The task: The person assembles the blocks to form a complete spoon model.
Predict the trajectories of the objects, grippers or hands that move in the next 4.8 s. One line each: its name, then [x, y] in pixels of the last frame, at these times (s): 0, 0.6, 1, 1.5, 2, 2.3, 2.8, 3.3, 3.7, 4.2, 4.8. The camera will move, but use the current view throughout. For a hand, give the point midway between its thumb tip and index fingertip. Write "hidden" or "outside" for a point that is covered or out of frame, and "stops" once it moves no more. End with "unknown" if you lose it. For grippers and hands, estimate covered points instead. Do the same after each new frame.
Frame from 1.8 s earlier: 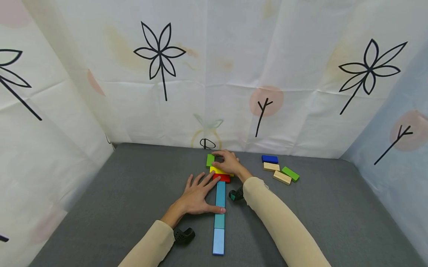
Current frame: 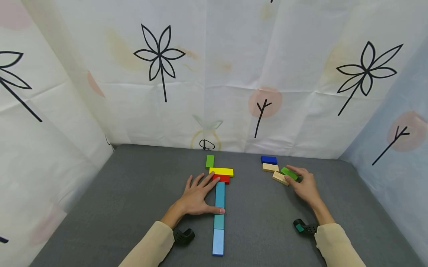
green rectangular block: [290, 174] [286, 178] [289, 176] [260, 163] [235, 162] stops
right hand: [286, 173] [286, 178] [286, 176] [260, 164] [234, 163] [232, 162] [232, 162] [240, 162] [266, 169] [276, 180] [273, 180]

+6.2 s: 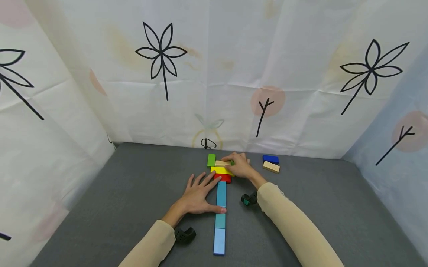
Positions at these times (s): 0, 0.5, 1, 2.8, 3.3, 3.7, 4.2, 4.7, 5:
plain wooden block: [272, 167] [272, 167] [272, 167] [271, 168] [254, 163] [229, 156] [222, 157] stops
right hand: [222, 164] [223, 163] [226, 161] [273, 169] [254, 164] [229, 157] [222, 158] [223, 158] [235, 155]

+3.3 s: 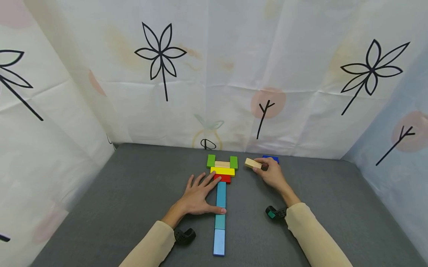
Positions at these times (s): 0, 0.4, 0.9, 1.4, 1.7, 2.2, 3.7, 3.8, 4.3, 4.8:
plain wooden block: [253, 164] [229, 156] [222, 158] stops
dark blue block: [272, 158] [272, 158] [272, 158] [272, 158] [272, 158] [271, 159] [224, 152] stops
right hand: [254, 165] [229, 157] [222, 158] [223, 158] [235, 156] [267, 156] [224, 152] stops

